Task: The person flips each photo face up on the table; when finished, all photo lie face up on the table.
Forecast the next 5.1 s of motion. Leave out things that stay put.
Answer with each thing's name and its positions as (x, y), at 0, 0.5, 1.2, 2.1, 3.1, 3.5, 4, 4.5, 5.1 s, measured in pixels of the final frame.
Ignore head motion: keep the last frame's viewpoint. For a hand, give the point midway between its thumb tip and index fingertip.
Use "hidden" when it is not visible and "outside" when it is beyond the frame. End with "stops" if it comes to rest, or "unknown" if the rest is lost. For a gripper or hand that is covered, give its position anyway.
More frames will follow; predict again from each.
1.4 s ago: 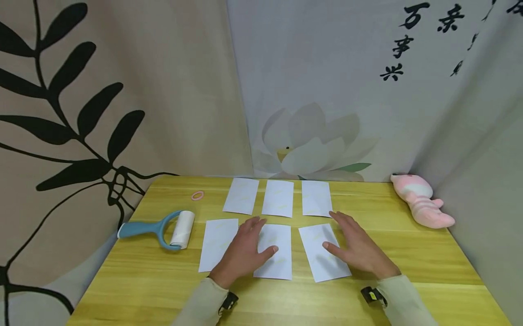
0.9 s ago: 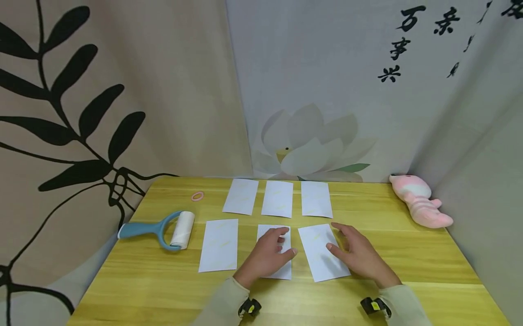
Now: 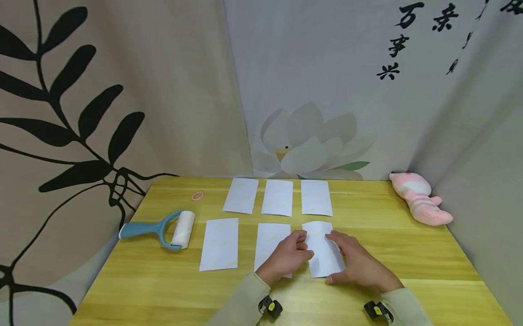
family photo: (323, 248) (323, 250) (324, 247) (322, 237) (321, 235) (320, 237) (321, 242) stops
left hand: (305, 242) (302, 239) (311, 245) (317, 231) (325, 234) (309, 233) (303, 236) (301, 235) (298, 237)
right hand: (321, 255) (322, 254) (321, 255) (319, 232) (319, 227) (322, 229) (323, 231) (330, 228) (334, 235)

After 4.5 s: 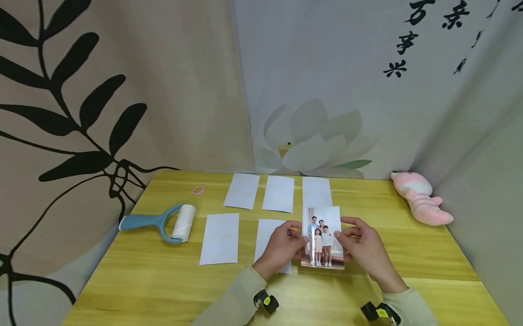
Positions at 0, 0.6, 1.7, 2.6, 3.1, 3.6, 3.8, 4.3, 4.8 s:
left hand: (302, 232) (299, 234) (301, 236) (261, 230) (258, 230) (259, 230) (259, 231) (257, 229) (254, 235)
right hand: (331, 226) (335, 232) (334, 235) (296, 229) (279, 234) (270, 250) stops

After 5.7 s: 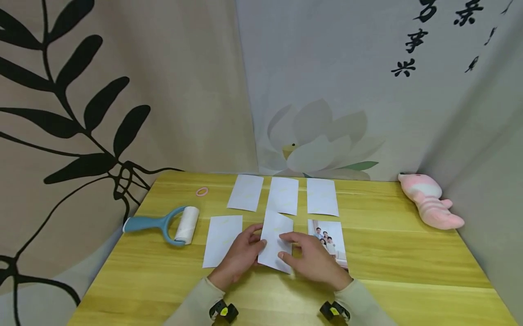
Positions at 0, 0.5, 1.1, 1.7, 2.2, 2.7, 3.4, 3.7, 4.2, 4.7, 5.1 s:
dog photo: (275, 242) (281, 230) (283, 232) (280, 233) (279, 235) (280, 237) stops
left hand: (263, 232) (280, 228) (289, 234) (264, 224) (259, 231) (260, 233) (260, 234) (259, 234) (252, 232) (229, 231) (212, 229)
right hand: (274, 245) (280, 224) (282, 228) (288, 225) (289, 229) (292, 230) (293, 234) (293, 233) (287, 231) (260, 228) (245, 231)

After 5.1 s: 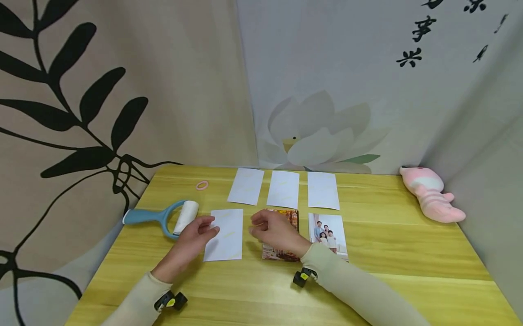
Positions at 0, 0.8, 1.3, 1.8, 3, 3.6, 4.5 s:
family photo: (224, 235) (228, 233) (228, 233) (228, 232) (227, 229) (228, 223) (239, 223)
left hand: (212, 223) (212, 224) (214, 224) (210, 225) (211, 224) (216, 214) (238, 217)
right hand: (246, 225) (231, 233) (229, 244) (230, 243) (228, 242) (229, 223) (237, 216)

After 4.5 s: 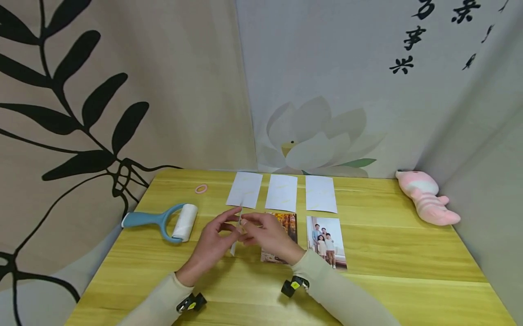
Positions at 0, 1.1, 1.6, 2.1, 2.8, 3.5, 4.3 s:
family photo: (238, 225) (247, 228) (249, 232) (250, 232) (240, 231) (231, 229) (231, 232)
left hand: (237, 219) (246, 224) (235, 220) (234, 227) (220, 226) (211, 224) (213, 227)
right hand: (236, 218) (253, 216) (258, 231) (257, 227) (254, 226) (245, 224) (245, 228)

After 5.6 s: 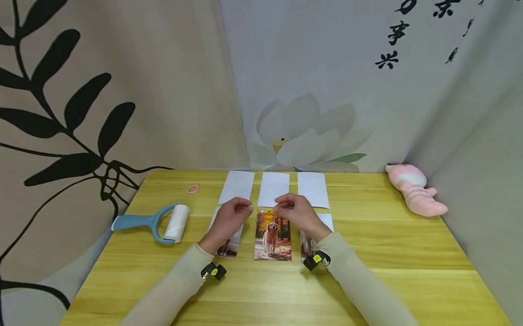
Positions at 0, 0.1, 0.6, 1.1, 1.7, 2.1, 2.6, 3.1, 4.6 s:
left hand: (247, 206) (253, 205) (281, 197) (298, 192) (298, 190) (298, 190) (302, 192) (307, 189) (307, 196)
right hand: (269, 206) (275, 203) (299, 198) (312, 197) (314, 197) (315, 194) (314, 193) (312, 186) (316, 186)

